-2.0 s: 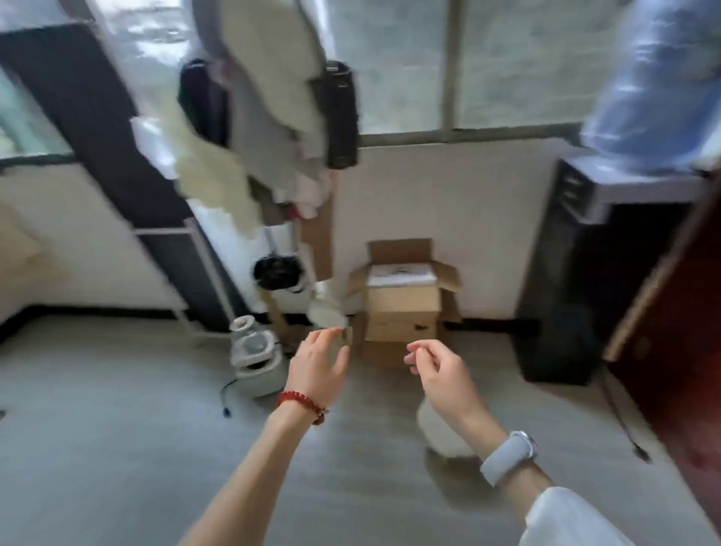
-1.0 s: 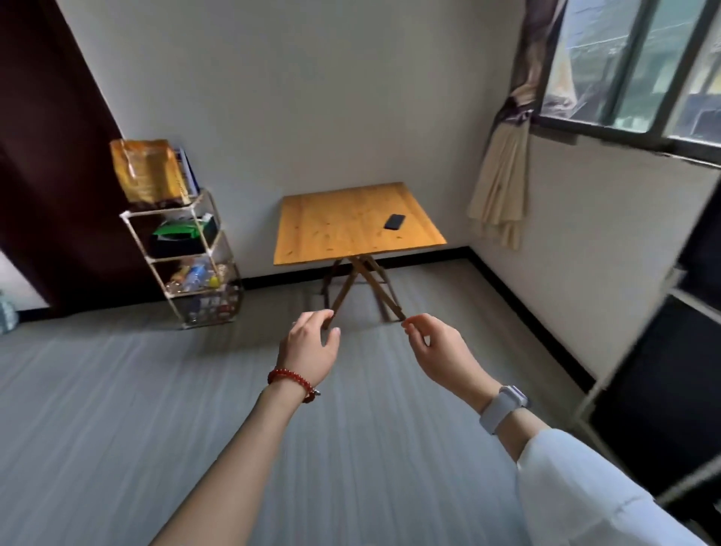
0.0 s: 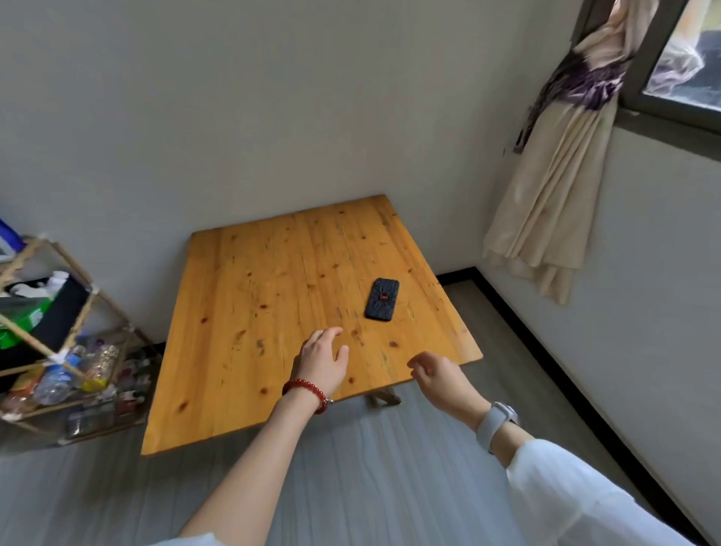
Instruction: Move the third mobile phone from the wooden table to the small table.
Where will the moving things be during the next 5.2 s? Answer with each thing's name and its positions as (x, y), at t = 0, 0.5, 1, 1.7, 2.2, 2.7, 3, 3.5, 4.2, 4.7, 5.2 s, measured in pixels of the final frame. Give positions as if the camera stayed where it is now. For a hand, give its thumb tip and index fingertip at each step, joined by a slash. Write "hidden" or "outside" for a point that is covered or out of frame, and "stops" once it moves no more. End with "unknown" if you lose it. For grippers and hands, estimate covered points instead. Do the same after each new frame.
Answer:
black phone with red spider case: (382, 299) (382, 299) (385, 292) (518, 384) hidden hidden hidden hidden hidden hidden hidden
left hand: (343, 343)/(340, 327) (332, 318)/(328, 304) (336, 324)/(329, 297) (453, 337)/(460, 328) outside unknown
right hand: (420, 361)/(408, 364) (391, 306)/(391, 310) (367, 303)/(390, 290) (515, 381)/(518, 374) unknown

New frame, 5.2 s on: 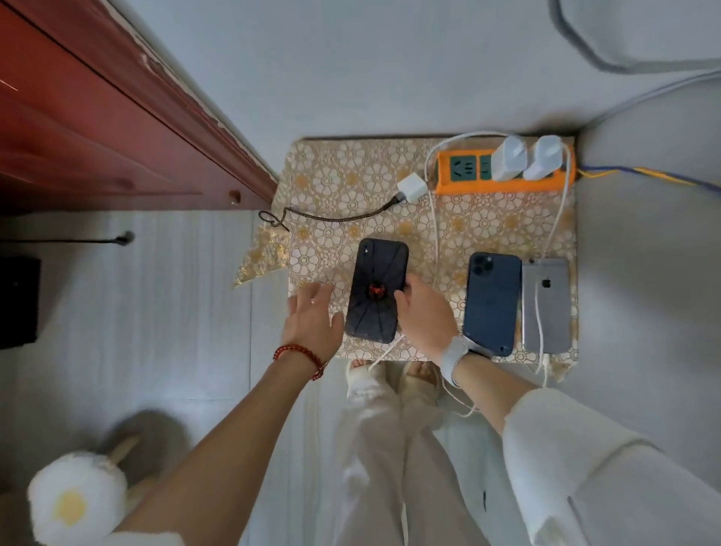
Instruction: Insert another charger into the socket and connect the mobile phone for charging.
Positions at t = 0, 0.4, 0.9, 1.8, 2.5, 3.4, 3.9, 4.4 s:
black phone with red spider case: (376, 290) (378, 289) (382, 291) (428, 304) stops
small white charger plug: (412, 187) (412, 187) (412, 187) (412, 187) (412, 187) (476, 145) (481, 160) (476, 162)
black multi-head charging cable: (284, 216) (284, 216) (284, 216) (284, 216) (287, 221) (382, 195) (377, 160) (369, 153)
white charging cable: (436, 259) (484, 288) (490, 305) (538, 292) (509, 298) stops
left hand: (337, 310)/(327, 281) (378, 316)/(351, 275) (384, 319)/(352, 280) (430, 317)/(402, 278) (333, 242)/(336, 212) (363, 174)/(368, 169) (370, 135)/(375, 134) (363, 126)/(370, 124)
right hand: (400, 289)/(400, 286) (459, 341)/(476, 346) (484, 344)/(476, 328) (560, 299)/(550, 310) (426, 244)/(411, 228) (478, 131)/(486, 137) (489, 142)/(499, 153) (482, 146)/(497, 154)

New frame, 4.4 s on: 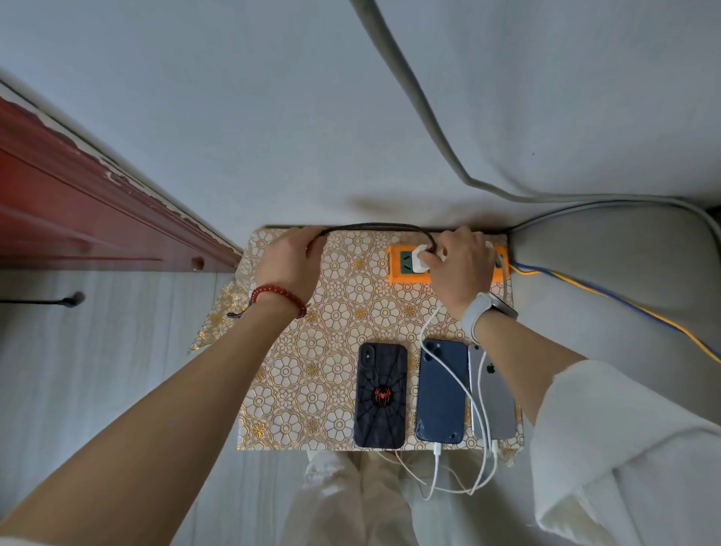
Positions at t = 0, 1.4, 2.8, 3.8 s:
black multi-head charging cable: (331, 230) (300, 361) (206, 493) (187, 498)
left hand: (318, 232)/(325, 228) (277, 354)/(283, 356) (140, 503)/(142, 521) (177, 542)/outside
right hand: (426, 248)/(439, 254) (259, 492)/(248, 468) outside outside

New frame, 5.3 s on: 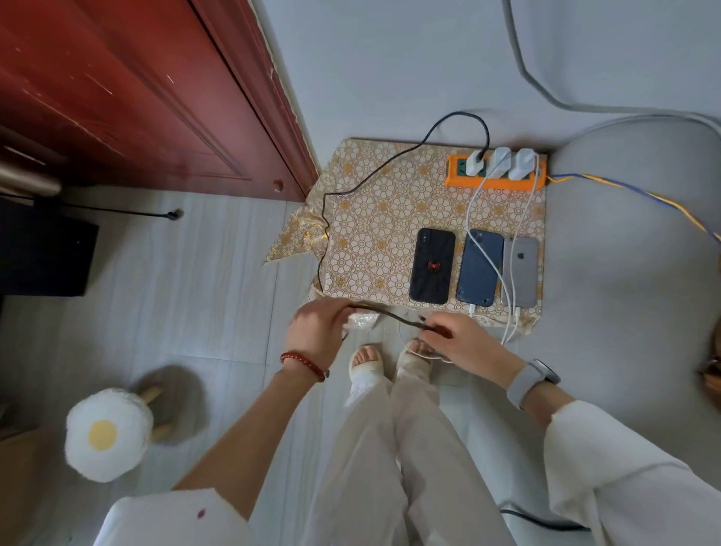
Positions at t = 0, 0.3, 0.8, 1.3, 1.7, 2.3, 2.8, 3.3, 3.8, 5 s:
black multi-head charging cable: (354, 306) (315, 289) (360, 331) (340, 336) (349, 318) (389, 300) (383, 328) (441, 327) (424, 325) (422, 312)
left hand: (344, 306)/(352, 304) (290, 298)/(299, 294) (342, 331)/(349, 332) (311, 349)/(330, 343) (327, 327)/(331, 315) (400, 267)/(400, 267) (371, 314)/(375, 324) (397, 292)/(398, 288) (426, 276)/(425, 279) (420, 275)/(423, 279)
right hand: (416, 330)/(416, 338) (474, 313)/(483, 328) (481, 270)/(471, 270) (487, 234)/(469, 240) (442, 261)/(440, 260) (408, 286)/(408, 284) (427, 311)/(423, 333) (449, 295)/(441, 305) (462, 280)/(450, 284) (443, 307)/(452, 321)

